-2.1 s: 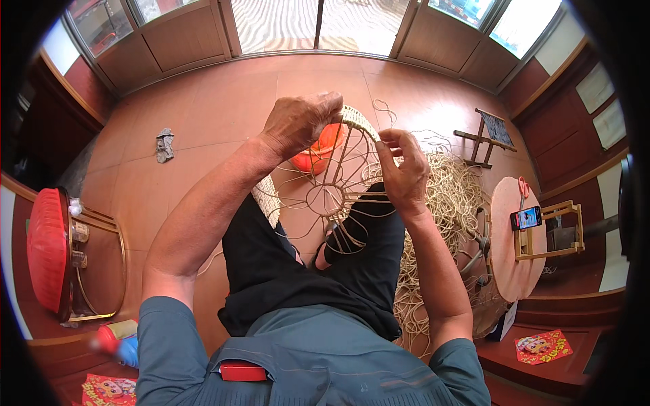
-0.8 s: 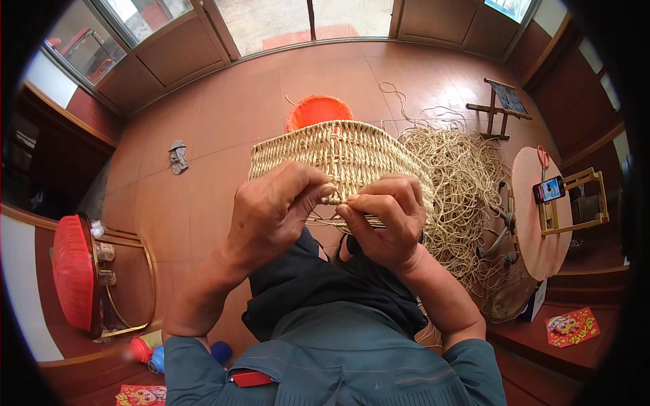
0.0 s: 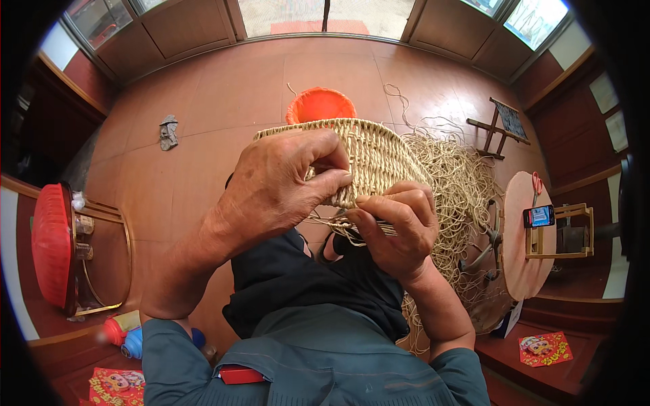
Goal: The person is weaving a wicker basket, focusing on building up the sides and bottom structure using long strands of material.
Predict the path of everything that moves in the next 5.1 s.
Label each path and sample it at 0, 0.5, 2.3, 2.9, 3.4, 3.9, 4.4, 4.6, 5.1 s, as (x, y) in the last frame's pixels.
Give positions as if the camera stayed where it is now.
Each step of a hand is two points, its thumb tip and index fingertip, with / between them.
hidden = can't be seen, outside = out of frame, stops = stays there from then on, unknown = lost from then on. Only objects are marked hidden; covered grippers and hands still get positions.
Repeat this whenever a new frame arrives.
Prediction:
partly woven wicker basket: (355, 167) (350, 166) (362, 163) (363, 164) (364, 166) (365, 164) (390, 171) (393, 172) (396, 172)
long twisted weaving strand: hidden (333, 160) (312, 158) (314, 155) (317, 155) (317, 156) hidden hidden hidden
left hand: (337, 174)/(335, 169) (329, 175)/(321, 169) (319, 205)/(343, 191) (317, 209)/(340, 199) (311, 203)/(337, 197) (317, 202)/(342, 191) (302, 200)/(323, 191) (300, 196)/(313, 184) (311, 179)/(319, 161)
right hand: (351, 209)/(363, 202) (351, 210)/(360, 204) (345, 212)/(353, 206) (344, 213)/(354, 207) (342, 212)/(354, 211) (343, 210)/(354, 208) (335, 208)/(350, 199) (336, 206)/(348, 194) (336, 204)/(353, 201)

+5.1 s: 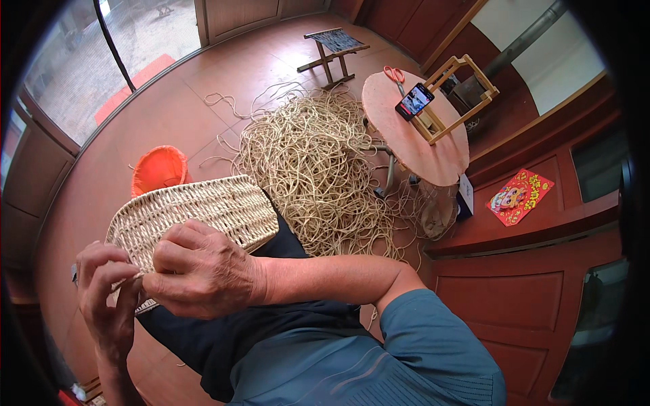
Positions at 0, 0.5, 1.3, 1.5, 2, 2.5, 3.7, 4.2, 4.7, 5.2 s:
partly woven wicker basket: (191, 215) (184, 214) (155, 242) (153, 244) (150, 245) (156, 244) (139, 242) (146, 237) (145, 230) (153, 234)
long twisted weaving strand: hidden hidden hidden hidden hidden hidden (119, 246) (123, 235) (122, 233) (117, 219)
left hand: (138, 281)/(129, 266) (139, 287)/(137, 283) (157, 289)/(157, 278) (155, 289)/(156, 277) (154, 288)/(154, 280) (161, 288)/(160, 275) (150, 244)/(163, 217) (153, 217)/(156, 197) (155, 223)/(157, 204) (161, 237)/(162, 217)
right hand: (160, 291)/(164, 283) (160, 289)/(159, 281) (176, 285)/(167, 270) (177, 287)/(168, 273) (174, 283)/(168, 270) (180, 288)/(172, 274) (154, 225)/(153, 218) (159, 208)/(157, 201) (157, 212)/(152, 204) (156, 214)/(151, 207)

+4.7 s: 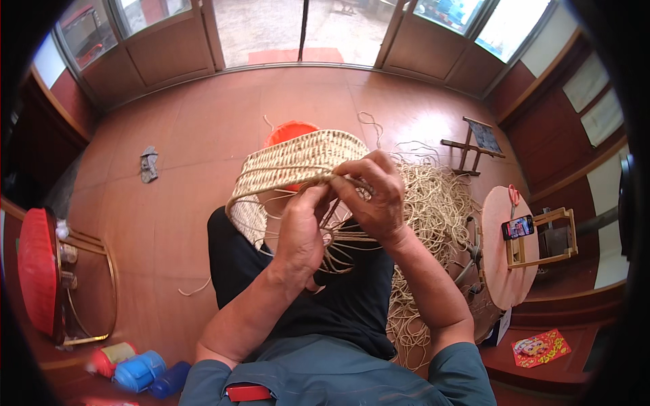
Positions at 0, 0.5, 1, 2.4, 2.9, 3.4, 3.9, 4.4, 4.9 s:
partly woven wicker basket: (310, 183) (314, 192) (301, 199) (313, 196) (320, 192) (306, 206) (302, 205) (311, 201) (319, 197)
long twisted weaving strand: (284, 167) (292, 154) (285, 148) (287, 166) (287, 174) (275, 163) (284, 158) (287, 152) (285, 153)
left hand: (321, 185)/(332, 173) (317, 198)/(327, 185) (318, 217)/(326, 207) (327, 213)/(318, 217) (320, 217)/(317, 219) (300, 222)/(301, 209) (296, 229)/(304, 219) (298, 231)/(302, 221) (290, 237)/(300, 226)
right hand: (336, 179)/(340, 171) (333, 180)/(336, 172) (334, 187)/(338, 180) (326, 201)/(331, 192) (323, 202)/(329, 192) (321, 193)/(326, 187) (321, 184)/(327, 180) (333, 197)/(335, 194) (306, 257)/(301, 233)

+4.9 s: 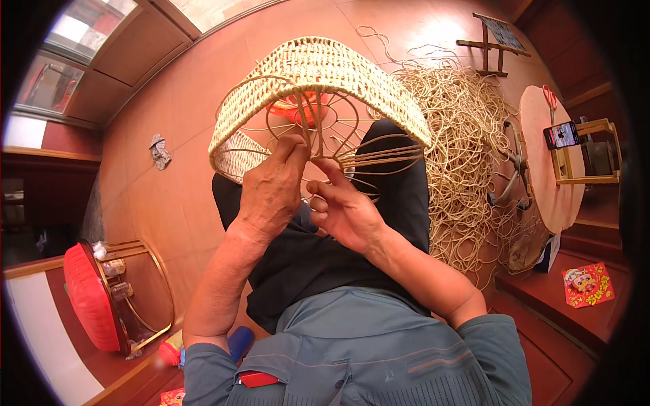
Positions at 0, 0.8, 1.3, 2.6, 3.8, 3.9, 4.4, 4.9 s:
partly woven wicker basket: (320, 114) (315, 117) (311, 128) stops
long twisted weaving strand: (264, 77) (267, 70) (367, 221) (354, 265) (247, 209) (188, 233) (313, 242) (368, 217)
left hand: (297, 167)/(306, 151) (302, 178)/(302, 169) (320, 171)/(326, 168) (308, 188)/(314, 194) (154, 149)/(210, 133) (59, 179)/(118, 121) (267, 178)/(292, 175) (312, 152)/(310, 137)
right hand: (321, 186)/(312, 161) (334, 195)/(329, 214) (368, 258)/(377, 278) (335, 172)/(321, 154) (311, 136)/(317, 128) (311, 133)/(317, 126) (309, 137)/(308, 131) (302, 146)/(296, 131)

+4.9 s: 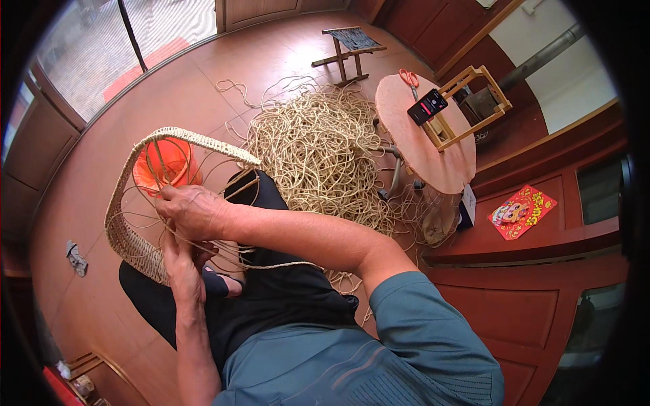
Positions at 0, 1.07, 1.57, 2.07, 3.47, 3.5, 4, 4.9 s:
partly woven wicker basket: (178, 203) (178, 205) (179, 204) (181, 206) (178, 210) (178, 210) (176, 214) (175, 216)
long twisted weaving strand: (254, 267) hidden hidden (18, 220) (153, 272) (150, 270) (158, 257) (88, 308)
right hand: (176, 226)/(168, 214) (168, 220)/(169, 209) (168, 218)/(165, 208) (175, 214)/(167, 208) (190, 205)/(182, 199) (189, 207)/(180, 200) (180, 222)/(175, 203) (172, 218)/(180, 207)

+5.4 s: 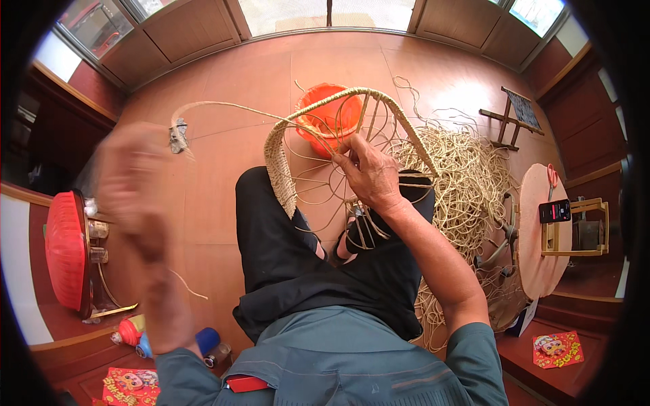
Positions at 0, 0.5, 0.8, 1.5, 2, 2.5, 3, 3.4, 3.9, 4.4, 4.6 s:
partly woven wicker basket: (345, 162) (348, 156) (346, 154) (351, 155) (353, 152) (351, 150) (345, 156) stops
long twisted weaving strand: (249, 110) (292, 137) (286, 130) (300, 138) (303, 133) (302, 138) (293, 141) (292, 150) (285, 146) stops
left hand: (146, 147)/(152, 129) (325, 137)/(320, 127) (304, 148)/(305, 151) (329, 170)/(328, 168) (327, 169)/(317, 167) (325, 169)/(317, 170) (315, 173)/(311, 170) (311, 176)/(308, 174) (306, 176)/(303, 178) stops
right hand: (337, 157)/(348, 151) (337, 155)/(342, 147) (330, 157)/(340, 150) (327, 159)/(334, 137) (332, 164)/(337, 140) (337, 168)/(337, 147) (447, 191)/(457, 172) (520, 243)/(532, 219) (535, 237)/(542, 211) (537, 232)/(545, 210) (534, 232)/(542, 211)

